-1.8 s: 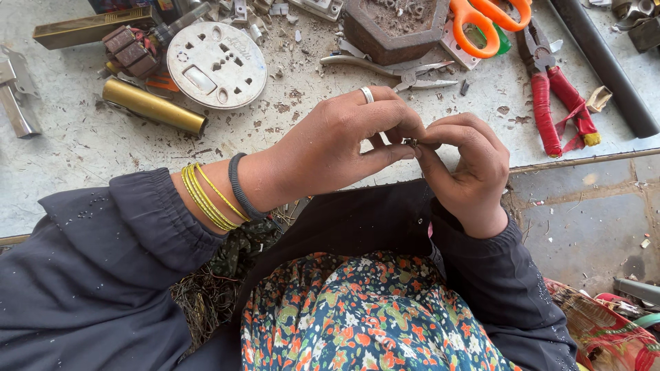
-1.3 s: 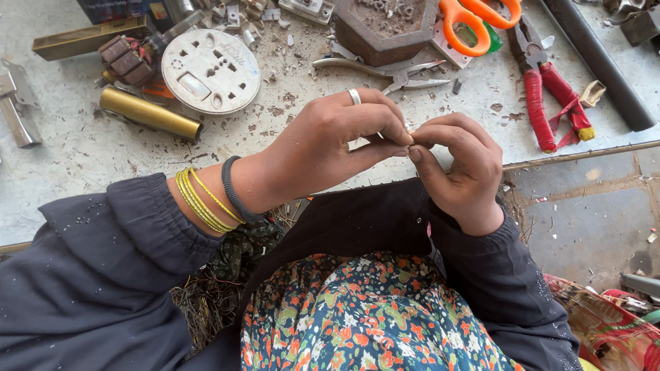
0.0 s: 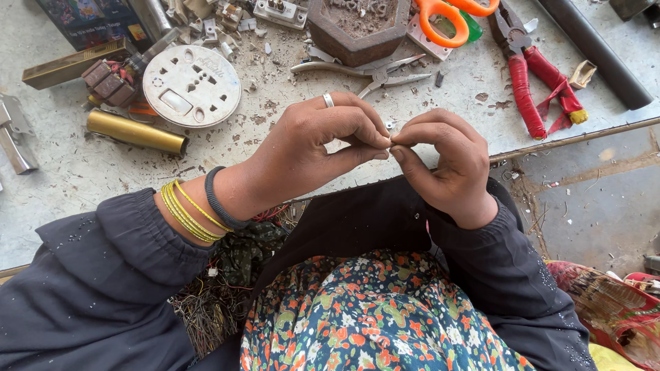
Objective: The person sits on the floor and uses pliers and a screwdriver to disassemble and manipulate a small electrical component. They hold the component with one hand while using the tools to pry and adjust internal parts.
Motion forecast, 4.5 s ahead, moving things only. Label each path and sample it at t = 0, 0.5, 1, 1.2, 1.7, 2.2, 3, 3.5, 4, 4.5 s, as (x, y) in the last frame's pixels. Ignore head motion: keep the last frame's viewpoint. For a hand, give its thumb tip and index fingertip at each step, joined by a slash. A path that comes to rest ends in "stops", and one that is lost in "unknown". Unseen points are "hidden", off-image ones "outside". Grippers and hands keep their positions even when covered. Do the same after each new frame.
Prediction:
small brass electrical terminal: (390, 146) (390, 144) (389, 145) (388, 142) (397, 139) (444, 84) (460, 92) (457, 110) (457, 123) (458, 119)
silver needle-nose pliers: (376, 75) (376, 75) (376, 75) (376, 75) (376, 75) (383, 87) (395, 102) (393, 105) (391, 111) (389, 111)
left hand: (382, 154)/(378, 143) (381, 155)/(375, 144) (381, 155)/(377, 144) (377, 153)/(375, 143) (382, 154)/(381, 122) (360, 115)/(342, 104) (368, 131)/(351, 112) (375, 137)/(366, 69) (380, 135)/(363, 80) (380, 136)/(364, 99)
right hand: (395, 148)/(401, 136) (397, 149)/(405, 135) (394, 147)/(398, 134) (394, 146)/(400, 135) (404, 142)/(408, 131) (453, 89)/(458, 78) (471, 91)/(477, 79) (463, 111)/(477, 103) (463, 125)/(478, 118) (465, 121)/(478, 114)

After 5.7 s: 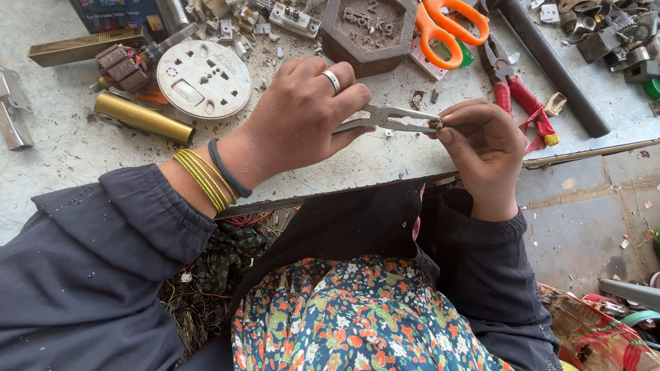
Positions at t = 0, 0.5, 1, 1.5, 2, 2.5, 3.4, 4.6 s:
small brass electrical terminal: (436, 125) (434, 123) (431, 72) (428, 46) (432, 26) (469, 128) (531, 295) (477, 273)
silver needle-nose pliers: (378, 116) (377, 114) (352, 81) (347, 67) (349, 57) (442, 252) (457, 319) (424, 290)
green-handled screwdriver: (464, 57) (464, 57) (464, 57) (460, 53) (578, 84) (488, 220) (442, 300) (502, 303)
left hand: (365, 132)/(361, 97) (364, 132)/(359, 97) (354, 99)/(330, 81) (351, 91)/(323, 73) (353, 84)/(325, 65) (445, 268)/(431, 246) (453, 341)/(456, 298) (424, 300)/(420, 277)
right hand: (441, 129)/(449, 117) (444, 128)/(448, 115) (473, 108)/(469, 102) (456, 65)/(473, 49) (607, 108)/(624, 94) (523, 244)/(516, 226) (445, 309)/(433, 280) (507, 319)/(495, 293)

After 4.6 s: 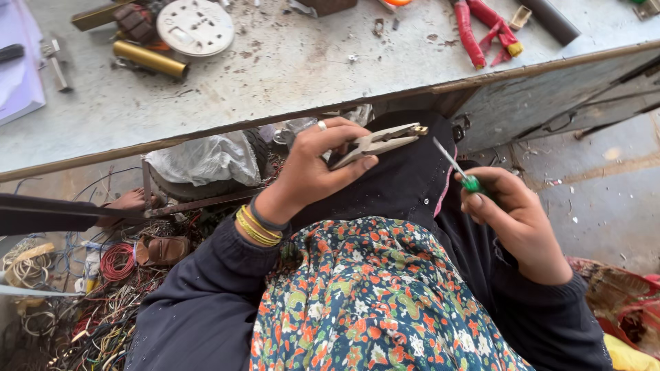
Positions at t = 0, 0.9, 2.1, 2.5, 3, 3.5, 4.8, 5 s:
small brass electrical terminal: (421, 130) (419, 186) (415, 200) (398, 217) (398, 217) (398, 222) stops
silver needle-nose pliers: (367, 144) (363, 167) (367, 179) (359, 206) (358, 205) (357, 207) (362, 213) (361, 213)
green-handled screwdriver: (466, 179) (488, 226) (482, 232) (451, 238) (449, 234) (451, 239) (446, 243) (443, 241)
left hand: (373, 161)/(368, 139) (358, 166)/(362, 150) (357, 178)/(364, 163) (350, 211)/(355, 194) (348, 207)/(354, 192) (350, 208)/(355, 194) (353, 216)/(360, 201) (353, 217)/(360, 202)
right hand: (475, 198)/(465, 177) (492, 245)/(479, 213) (488, 249)/(468, 228) (455, 252)/(441, 235) (455, 252)/(441, 229) (456, 255)/(441, 236) (455, 259)/(441, 239) (455, 262)/(437, 236)

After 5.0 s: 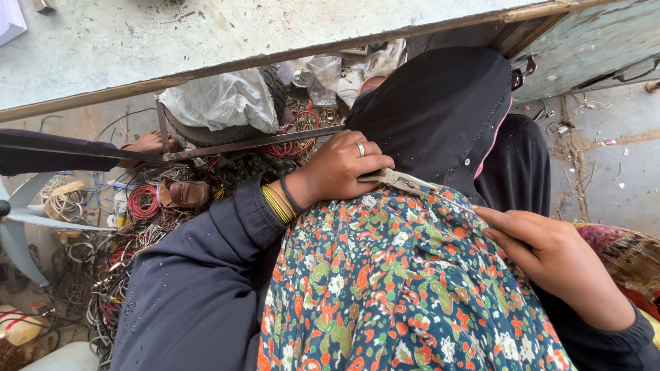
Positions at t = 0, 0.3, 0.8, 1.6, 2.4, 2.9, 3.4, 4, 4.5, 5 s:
small brass electrical terminal: (435, 192) (435, 189) (434, 184) (430, 184) (415, 174) (393, 173) (399, 175) (415, 181) (424, 192) (426, 194)
silver needle-nose pliers: (390, 177) (390, 174) (388, 169) (386, 167) (379, 164) (371, 163) (373, 164) (378, 166) stops
green-handled screwdriver: (485, 218) (485, 216) (485, 213) (492, 219) (506, 225) (480, 226) (473, 222) (485, 226) (485, 231) (487, 233)
left hand: (380, 181)/(390, 165) (383, 177)/(392, 162) (378, 171)/(391, 155) (378, 169)/(391, 154) (372, 171)/(385, 153) (370, 175)/(380, 157) (371, 175)/(380, 157) (374, 174)/(388, 157) (374, 172)/(387, 158) (370, 170)/(385, 157)
right hand: (493, 239)/(476, 209) (493, 237)/(476, 205) (486, 229)/(477, 198) (490, 231)/(479, 208) (512, 231)/(490, 206) (483, 242)/(468, 214) (481, 233)/(460, 206) (493, 237)/(474, 213) stops

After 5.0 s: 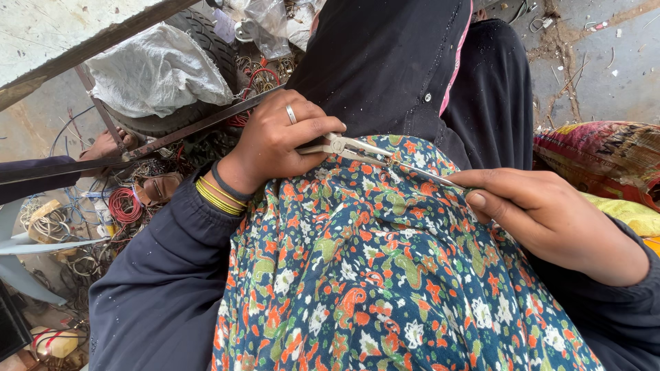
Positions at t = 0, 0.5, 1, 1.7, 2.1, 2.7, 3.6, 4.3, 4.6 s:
small brass electrical terminal: (394, 160) (393, 155) (395, 147) (397, 139) (397, 137) (398, 139) (397, 139) (395, 135) (389, 128)
silver needle-nose pliers: (336, 144) (339, 143) (339, 139) (340, 135) (339, 133) (341, 133) (339, 133) (337, 130) (331, 125)
green-handled screwdriver: (466, 191) (455, 175) (453, 169) (467, 172) (459, 166) (467, 169) (458, 166) (451, 163) (462, 159)
left hand: (328, 144)/(339, 128) (329, 147)/(340, 131) (330, 144)/(342, 131) (331, 145)/(339, 129) (332, 144)/(340, 128) (333, 142)/(341, 128) (330, 139)/(341, 126) (325, 138)/(336, 122) (317, 135)/(329, 116)
right hand: (471, 197)/(452, 176) (469, 190)/(450, 165) (463, 188)/(448, 163) (468, 182)/(456, 151) (470, 185)/(457, 155) (469, 183)/(458, 158) (464, 185)/(453, 157) (456, 182)/(443, 153) (463, 177)/(441, 145)

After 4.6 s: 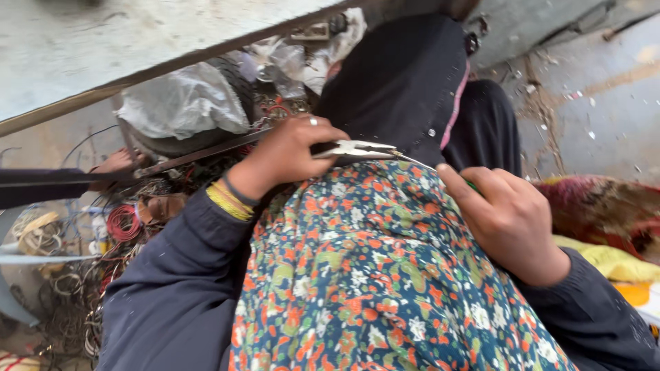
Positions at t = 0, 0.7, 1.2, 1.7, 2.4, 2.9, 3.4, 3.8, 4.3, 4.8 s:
small brass electrical terminal: (397, 154) (400, 164) (405, 165) (415, 150) (428, 138) (436, 144) (425, 138) (426, 137) (410, 124) (401, 151)
silver needle-nose pliers: (346, 148) (349, 152) (349, 156) (357, 155) (371, 159) (378, 165) (370, 158) (371, 156) (358, 141) (352, 148)
green-handled screwdriver: (461, 180) (464, 190) (459, 190) (465, 178) (419, 202) (421, 198) (427, 195) (426, 191) (465, 185) (470, 192)
left hand: (334, 156)/(346, 141) (336, 156)/(349, 141) (340, 164)/(354, 150) (349, 170)/(353, 151) (371, 191)/(376, 175) (379, 189)/(383, 173) (374, 179)/(377, 166) (374, 180)/(376, 169) (362, 160)/(362, 146) (345, 159)/(352, 139)
right hand: (462, 197)/(443, 167) (462, 202)/(449, 176) (462, 208)/(448, 178) (469, 191)/(463, 170) (422, 210)/(411, 187) (428, 208)/(410, 181) (435, 206)/(419, 179) (440, 203)/(421, 178) (460, 201)/(457, 166) (468, 205)/(460, 171)

